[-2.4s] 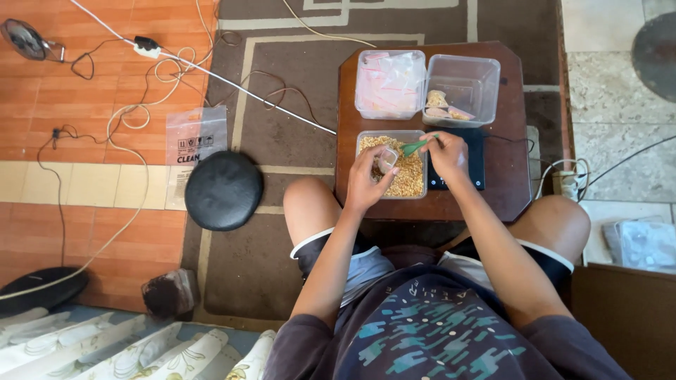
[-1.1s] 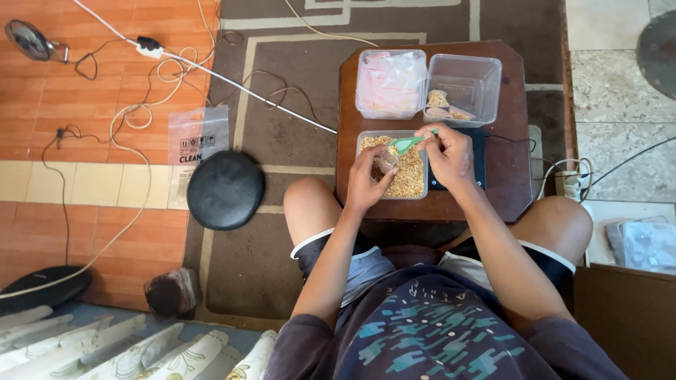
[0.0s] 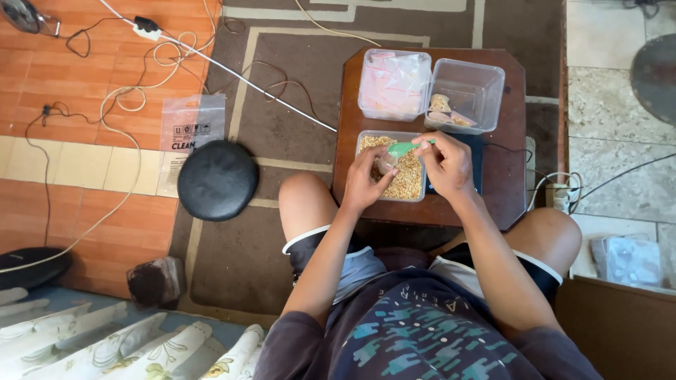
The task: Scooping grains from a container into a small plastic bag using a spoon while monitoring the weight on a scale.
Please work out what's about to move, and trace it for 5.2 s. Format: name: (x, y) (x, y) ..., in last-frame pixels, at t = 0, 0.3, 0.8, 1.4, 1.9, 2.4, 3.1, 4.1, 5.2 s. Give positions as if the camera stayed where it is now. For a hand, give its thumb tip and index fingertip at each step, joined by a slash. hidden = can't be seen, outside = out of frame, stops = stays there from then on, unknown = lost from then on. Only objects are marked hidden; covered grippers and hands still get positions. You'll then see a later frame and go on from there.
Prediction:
green plastic spoon: (407, 148) (402, 149) (423, 140) (414, 149) (417, 148) (424, 150) (404, 150) (415, 154) (421, 152)
right hand: (426, 140)/(414, 142) (421, 144)/(408, 146) (435, 137)/(427, 136) (421, 147)/(415, 148) (436, 147)/(425, 145) (444, 147)/(432, 144) (424, 148)/(410, 150) (426, 152)/(418, 150) (437, 148)/(427, 147)

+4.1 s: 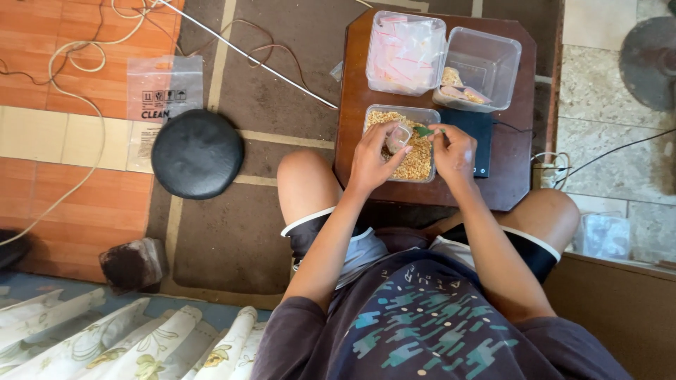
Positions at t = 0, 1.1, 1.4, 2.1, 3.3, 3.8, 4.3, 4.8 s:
green plastic spoon: (426, 132) (431, 131) (427, 135) (420, 122) (423, 126) (432, 120) (416, 129) (433, 120)
right hand: (438, 130)/(429, 128) (448, 127)/(438, 125) (449, 129)/(437, 127) (435, 120)/(425, 118) (442, 120)/(431, 119) (456, 113)/(443, 112) (434, 125)/(421, 124) (448, 115)/(439, 113)

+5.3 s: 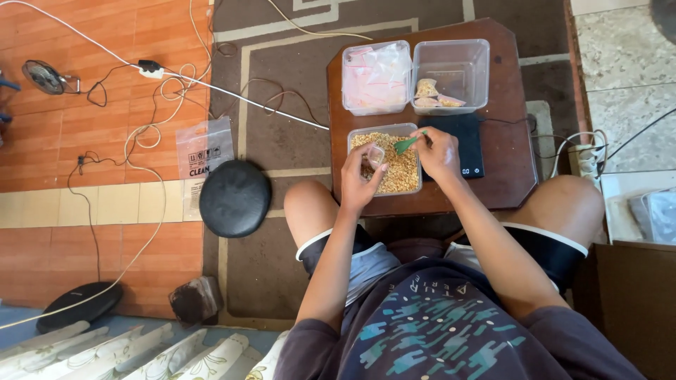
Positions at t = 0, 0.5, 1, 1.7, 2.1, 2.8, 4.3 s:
green plastic spoon: (408, 142) (409, 133) (389, 143) (404, 135) (405, 140) (402, 137) (407, 142)
right hand: (420, 137)/(412, 137) (431, 124)/(417, 124) (403, 138)/(392, 137) (414, 128)/(407, 127) (416, 132)/(408, 132) (424, 127)/(411, 128) (421, 135)/(411, 135)

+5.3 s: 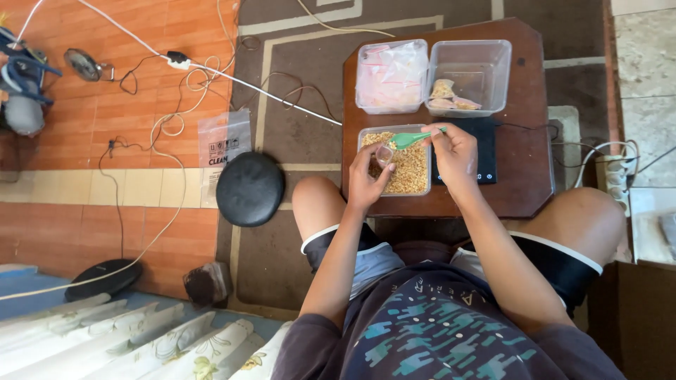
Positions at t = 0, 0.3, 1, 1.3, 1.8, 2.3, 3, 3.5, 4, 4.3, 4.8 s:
green plastic spoon: (412, 137) (392, 146) (428, 132) (417, 139) (420, 141) (417, 137) (396, 143) (423, 129) (419, 126) (423, 126) (413, 132)
right hand: (436, 131)/(422, 130) (407, 143)/(399, 146) (441, 126)/(433, 125) (429, 132)/(422, 131) (436, 133)/(426, 134) (438, 129)/(426, 129) (412, 137)/(400, 136) (432, 121)/(424, 122) (426, 112)/(418, 117) (423, 113)/(420, 115) (418, 121)/(415, 124)

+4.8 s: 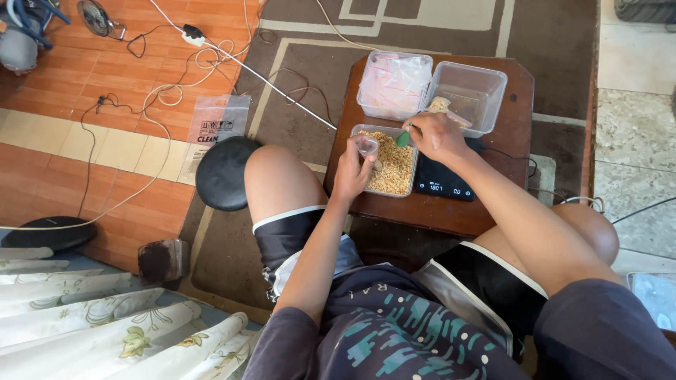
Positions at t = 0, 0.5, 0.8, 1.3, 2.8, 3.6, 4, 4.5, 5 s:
green plastic spoon: (404, 137) (403, 141) (404, 140) (404, 123) (403, 145) (407, 129) (388, 130) (405, 130) (400, 142)
right hand: (409, 128)/(407, 130) (410, 129)/(412, 139) (410, 129)/(408, 134) (425, 110)/(413, 114) (412, 132)/(409, 135) (422, 116)/(412, 119) (406, 117)/(395, 118) (412, 122)/(410, 122) (409, 133)/(407, 137)

